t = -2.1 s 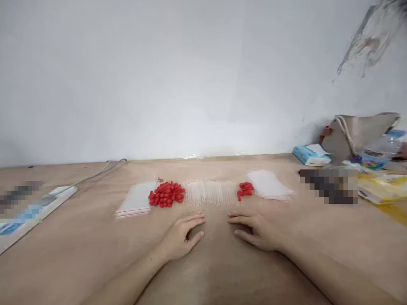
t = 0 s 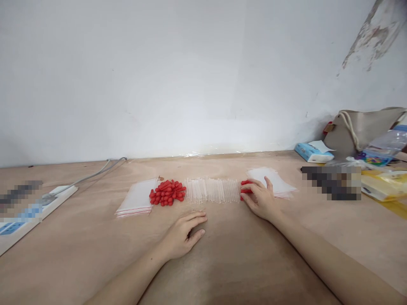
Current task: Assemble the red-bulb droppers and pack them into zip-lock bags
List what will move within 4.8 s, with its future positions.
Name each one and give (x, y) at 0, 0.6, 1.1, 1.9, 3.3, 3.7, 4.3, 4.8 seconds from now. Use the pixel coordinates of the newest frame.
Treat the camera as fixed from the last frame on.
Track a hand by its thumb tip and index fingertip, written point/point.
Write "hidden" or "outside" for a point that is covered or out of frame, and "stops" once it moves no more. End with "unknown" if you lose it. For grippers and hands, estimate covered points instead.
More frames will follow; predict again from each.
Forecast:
red rubber bulb: (242, 197) (228, 214) (228, 213) (227, 200) (226, 212) (225, 211) (225, 214) (223, 215)
clear dropper tube: hidden hidden (195, 188) (209, 201) (215, 213) (215, 211) (212, 213) (212, 214)
left hand: (202, 232)/(211, 220) (200, 210)/(202, 207) (205, 186)/(201, 188) (203, 206)/(207, 203) (205, 216)/(216, 210) (207, 216)/(215, 208) (208, 214)/(209, 215) (210, 216)/(210, 217)
right hand: (245, 193)/(243, 192) (232, 215)/(231, 216) (230, 217)/(227, 211) (230, 202)/(221, 198) (224, 214)/(219, 215) (224, 214)/(219, 214) (221, 217)/(221, 217) (219, 217)/(220, 217)

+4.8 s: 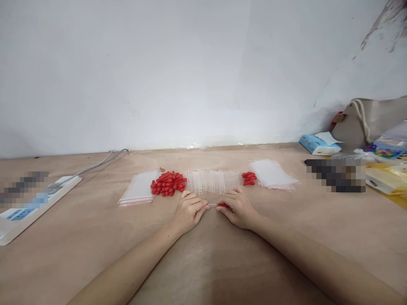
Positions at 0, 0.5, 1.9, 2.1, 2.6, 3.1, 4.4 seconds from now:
red rubber bulb: (222, 206) (225, 195) (241, 163) (241, 169) (240, 173) stops
clear dropper tube: (211, 205) (213, 201) (239, 181) (242, 183) stops
red rubber bulb: hidden hidden hidden hidden hidden (247, 174) (227, 199)
left hand: (210, 206)/(210, 207) (210, 204)/(210, 203) (209, 205)/(212, 202) (209, 205)/(212, 202) (209, 205)/(213, 202) (208, 204)/(211, 202) (200, 176)/(196, 176)
right hand: (219, 208)/(219, 208) (224, 198)/(225, 196) (239, 160)/(240, 161) (237, 166)/(239, 167) (244, 172)/(244, 174) (244, 173)/(245, 174) (225, 200)/(224, 200)

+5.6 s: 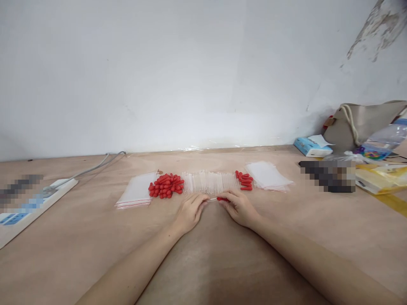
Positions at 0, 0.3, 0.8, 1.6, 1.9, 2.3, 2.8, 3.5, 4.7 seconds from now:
red rubber bulb: (221, 199) (222, 202) (222, 206) (223, 207) (221, 207) (225, 195) (240, 169) (232, 172) (232, 172)
clear dropper tube: (211, 200) (212, 202) (213, 206) (212, 206) (212, 207) (214, 201) (236, 183) stops
red rubber bulb: hidden hidden hidden hidden hidden hidden hidden (242, 174) (232, 196)
left hand: (206, 203)/(210, 201) (205, 205)/(212, 204) (208, 207)/(215, 210) (208, 208)/(209, 208) (209, 209)/(210, 209) (209, 207)/(211, 199) (208, 206)/(211, 205) (208, 207)/(210, 207) (192, 179)/(186, 178)
right hand: (223, 202)/(216, 198) (221, 206)/(216, 202) (221, 207)/(217, 207) (219, 208)/(220, 207) (217, 209)/(219, 208) (223, 193)/(225, 192) (234, 162)/(239, 166) (236, 170)/(242, 172) (230, 200)/(229, 196)

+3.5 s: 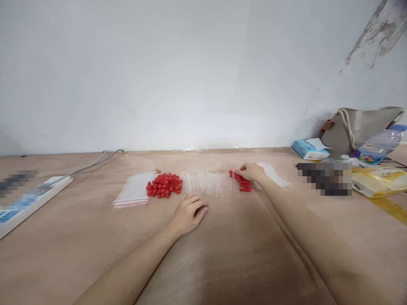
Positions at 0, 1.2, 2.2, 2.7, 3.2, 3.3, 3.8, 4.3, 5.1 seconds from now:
red rubber bulb: (241, 175) (232, 197) (225, 203) (224, 206) (222, 209) (222, 209) (243, 172) (233, 172) (234, 171)
clear dropper tube: hidden (192, 183) (213, 203) (215, 206) (214, 209) (214, 209) (236, 188) (235, 185) hidden
left hand: (207, 208)/(209, 208) (190, 179)/(184, 178) (209, 206)/(212, 203) (210, 209)/(215, 206) (211, 212)/(215, 209) (211, 211)/(216, 209) (207, 206)/(210, 200) (207, 207)/(210, 207) (194, 185)/(192, 186)
right hand: (235, 171)/(241, 173) (228, 201)/(227, 197) (222, 207)/(216, 203) (223, 208)/(219, 209) (219, 211)/(216, 211) (219, 211)/(216, 211) (242, 165)/(240, 168) (231, 168)/(233, 168) (247, 178)/(246, 180)

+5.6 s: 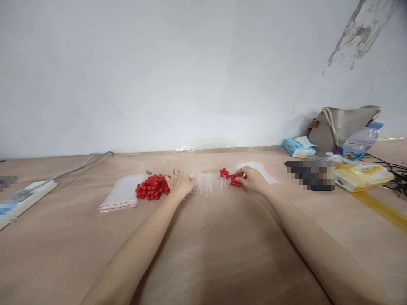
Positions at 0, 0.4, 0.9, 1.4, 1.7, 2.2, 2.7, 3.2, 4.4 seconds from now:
red rubber bulb: (235, 176) (236, 173) (215, 192) (211, 200) (211, 201) (211, 204) (211, 205) (214, 195) (227, 177)
clear dropper tube: hidden hidden (196, 194) (200, 200) (201, 201) (202, 204) (202, 205) (204, 201) (227, 189)
right hand: (238, 178)/(236, 177) (237, 174)/(233, 172) (216, 195)/(211, 193) (210, 203)/(206, 200) (210, 203)/(207, 202) (210, 206)/(207, 207) (209, 208)/(207, 207) (209, 199)/(206, 193) (227, 181)/(227, 184)

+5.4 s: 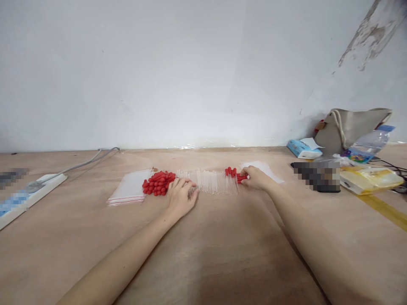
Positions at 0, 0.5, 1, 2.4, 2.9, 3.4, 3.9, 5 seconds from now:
red rubber bulb: (242, 178) (241, 176) (240, 175) (215, 196) (214, 199) (214, 201) (213, 196) (239, 175)
clear dropper tube: hidden hidden (200, 174) (206, 196) (206, 199) (208, 201) (208, 199) (252, 184)
left hand: (197, 190)/(197, 188) (200, 176)/(194, 178) (199, 175)/(196, 179) (196, 199)/(205, 195) (196, 202)/(206, 198) (200, 203)/(209, 200) (204, 202)/(210, 198) (201, 200)/(202, 199)
right hand: (243, 181)/(241, 178) (244, 183)/(244, 182) (245, 180)/(244, 181) (214, 198)/(209, 197) (214, 201)/(210, 202) (213, 204)/(208, 203) (211, 200)/(207, 198) (242, 172)/(247, 175)

